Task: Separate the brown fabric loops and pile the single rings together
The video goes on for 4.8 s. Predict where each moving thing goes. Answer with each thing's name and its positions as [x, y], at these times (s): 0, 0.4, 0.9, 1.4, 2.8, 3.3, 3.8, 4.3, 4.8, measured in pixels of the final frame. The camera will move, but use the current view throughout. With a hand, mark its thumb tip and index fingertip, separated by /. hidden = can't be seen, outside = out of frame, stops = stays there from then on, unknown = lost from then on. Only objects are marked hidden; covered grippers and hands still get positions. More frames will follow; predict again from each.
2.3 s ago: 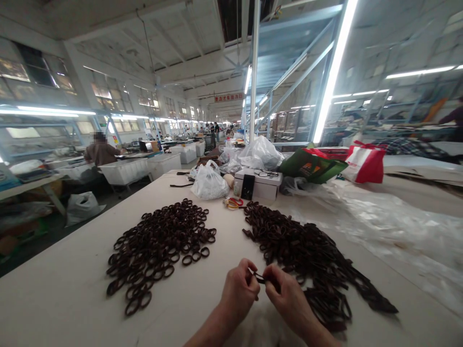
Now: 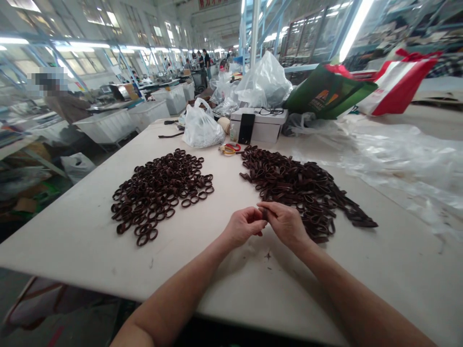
brown fabric loop: [264, 215] [255, 210] [257, 217] [254, 209] hidden hidden hidden hidden hidden
brown fabric loop: hidden hidden hidden hidden [262, 216] [252, 215] [259, 214] [263, 212] [251, 208]
left hand: [269, 222]/[262, 221] [252, 212]/[250, 213] [255, 217]/[253, 216] [248, 211]/[247, 209] [269, 223]/[261, 227] [247, 212]/[248, 214] [256, 215]/[255, 216] [260, 218]/[258, 217] [246, 205]/[242, 205]
right hand: [266, 210]/[258, 207] [261, 214]/[257, 213] [262, 216]/[263, 217] [262, 211]/[258, 210] [266, 218]/[255, 209] [263, 224]/[258, 223] [268, 214]/[265, 215] [270, 214]/[266, 212] [264, 215]/[260, 209]

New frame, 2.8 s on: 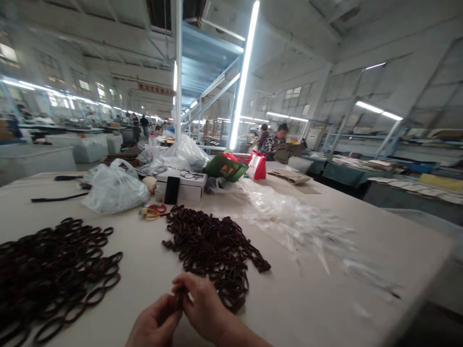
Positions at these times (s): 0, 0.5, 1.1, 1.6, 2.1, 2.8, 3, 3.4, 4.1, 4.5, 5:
brown fabric loop: [180, 297] [167, 302] [178, 295] [183, 290] [167, 291] hidden hidden hidden hidden hidden hidden
brown fabric loop: hidden hidden hidden hidden hidden [220, 247] [204, 262] [189, 283] [175, 295] stops
left hand: [186, 305]/[179, 315] [162, 300]/[163, 301] [174, 298]/[172, 300] [178, 302]/[177, 300] [159, 290]/[156, 291] [146, 275]/[145, 278] [173, 292]/[168, 288] [185, 302]/[179, 301] [167, 298]/[165, 299] [169, 303]/[167, 299] [167, 305]/[172, 292]
right hand: [185, 298]/[172, 289] [180, 310]/[172, 313] [188, 291]/[185, 294] [191, 289]/[186, 287] [183, 293]/[179, 286] [212, 251]/[213, 243] [197, 268]/[197, 252] [182, 284]/[178, 277] [175, 304]/[175, 301] [181, 300]/[181, 297] [185, 295]/[179, 292]

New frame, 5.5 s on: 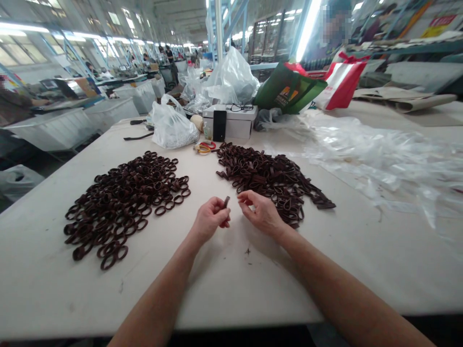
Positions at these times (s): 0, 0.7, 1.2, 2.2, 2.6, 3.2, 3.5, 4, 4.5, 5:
brown fabric loop: [226, 202] [194, 175] stops
brown fabric loop: hidden hidden [240, 200] [229, 215] [234, 213] [232, 209] [226, 215] hidden hidden hidden
brown fabric loop: hidden hidden hidden hidden hidden hidden hidden hidden [252, 191] [242, 202]
left hand: [226, 207]/[221, 205] [210, 199]/[202, 184] [229, 209]/[229, 204] [221, 212]/[224, 212] [234, 213]/[230, 215] [229, 211]/[227, 207] [223, 213]/[223, 209] [156, 189]/[143, 186] [191, 191]/[180, 178] [229, 210]/[229, 207]
right hand: [244, 203]/[239, 199] [261, 188]/[257, 186] [246, 197]/[238, 196] [236, 219]/[234, 224] [240, 214]/[239, 216] [237, 214]/[236, 213] [230, 222]/[233, 223] [264, 186]/[259, 178] [251, 193]/[247, 189] [240, 198]/[235, 198]

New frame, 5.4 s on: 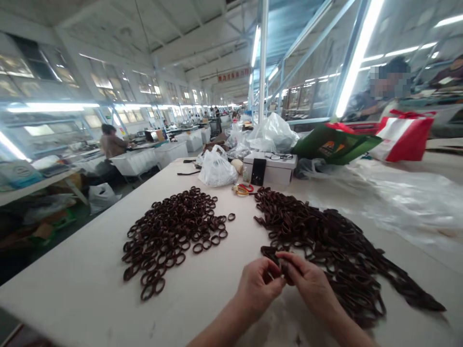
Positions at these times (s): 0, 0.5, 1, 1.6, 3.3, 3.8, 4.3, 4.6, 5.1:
brown fabric loop: [284, 269] [278, 269] [275, 274] [275, 269] hidden hidden hidden hidden hidden
brown fabric loop: hidden hidden hidden hidden [277, 263] [284, 276] [271, 274] [273, 274] [277, 273]
left hand: [283, 281]/[279, 278] [272, 280]/[273, 279] [273, 276]/[272, 276] [267, 271]/[269, 266] [282, 276]/[279, 275] [284, 285]/[281, 278] [270, 270]/[269, 269] [266, 270]/[267, 268] [270, 269]/[267, 269]
right hand: [283, 263]/[276, 257] [281, 270]/[277, 272] [281, 278]/[282, 283] [285, 274]/[280, 275] [280, 269]/[273, 250] [283, 270]/[279, 264] [274, 285]/[275, 287] [278, 288]/[278, 287] [284, 277]/[285, 277]

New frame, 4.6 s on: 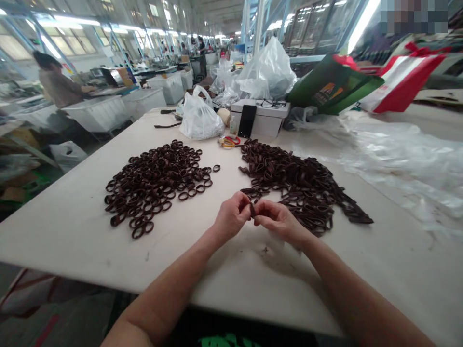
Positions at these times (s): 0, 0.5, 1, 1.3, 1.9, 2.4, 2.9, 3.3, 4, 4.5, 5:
brown fabric loop: hidden hidden hidden hidden [265, 191] [255, 204] [263, 211] [252, 210] [257, 203] [262, 202] hidden
left hand: [247, 208]/[248, 206] [251, 207]/[248, 207] [246, 204]/[245, 204] [201, 176]/[194, 173] [243, 198]/[244, 190] [260, 209]/[254, 208] [259, 221]/[260, 219] [244, 209]/[247, 207] [248, 208]/[248, 205] [259, 211]/[254, 207] [242, 196]/[239, 197]
right hand: [256, 219]/[256, 219] [262, 211]/[263, 211] [261, 210]/[259, 208] [274, 193]/[266, 187] [270, 194]/[266, 186] [258, 211]/[254, 200] [260, 208]/[255, 203] [258, 216]/[255, 216] [263, 205]/[265, 206] [269, 204]/[268, 206] [264, 202]/[256, 194]

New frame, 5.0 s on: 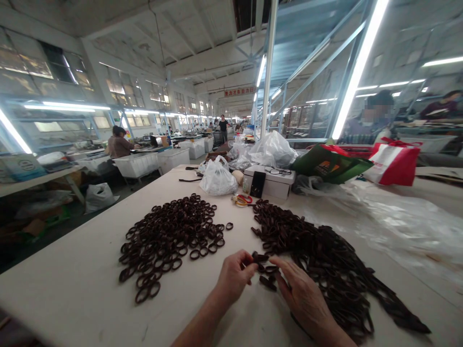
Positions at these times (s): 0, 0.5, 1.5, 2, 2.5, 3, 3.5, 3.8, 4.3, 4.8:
brown fabric loop: hidden hidden hidden hidden hidden [277, 276] [265, 275] [269, 275] [272, 278] [270, 284]
left hand: [255, 264]/[252, 265] [251, 264]/[250, 248] [262, 281]/[264, 279] [264, 284]/[267, 283] [261, 278]/[262, 278] [220, 236]/[215, 235] [261, 270]/[257, 270] [271, 281]/[264, 278] [268, 289]/[268, 286] [267, 287]/[267, 284]
right hand: [280, 276]/[270, 263] [285, 272]/[276, 270] [276, 283]/[274, 288] [274, 290]/[276, 297] [278, 281]/[274, 280] [286, 268]/[283, 267] [270, 278]/[265, 270] [273, 280]/[265, 267] [276, 283]/[272, 283] [277, 289]/[277, 294]

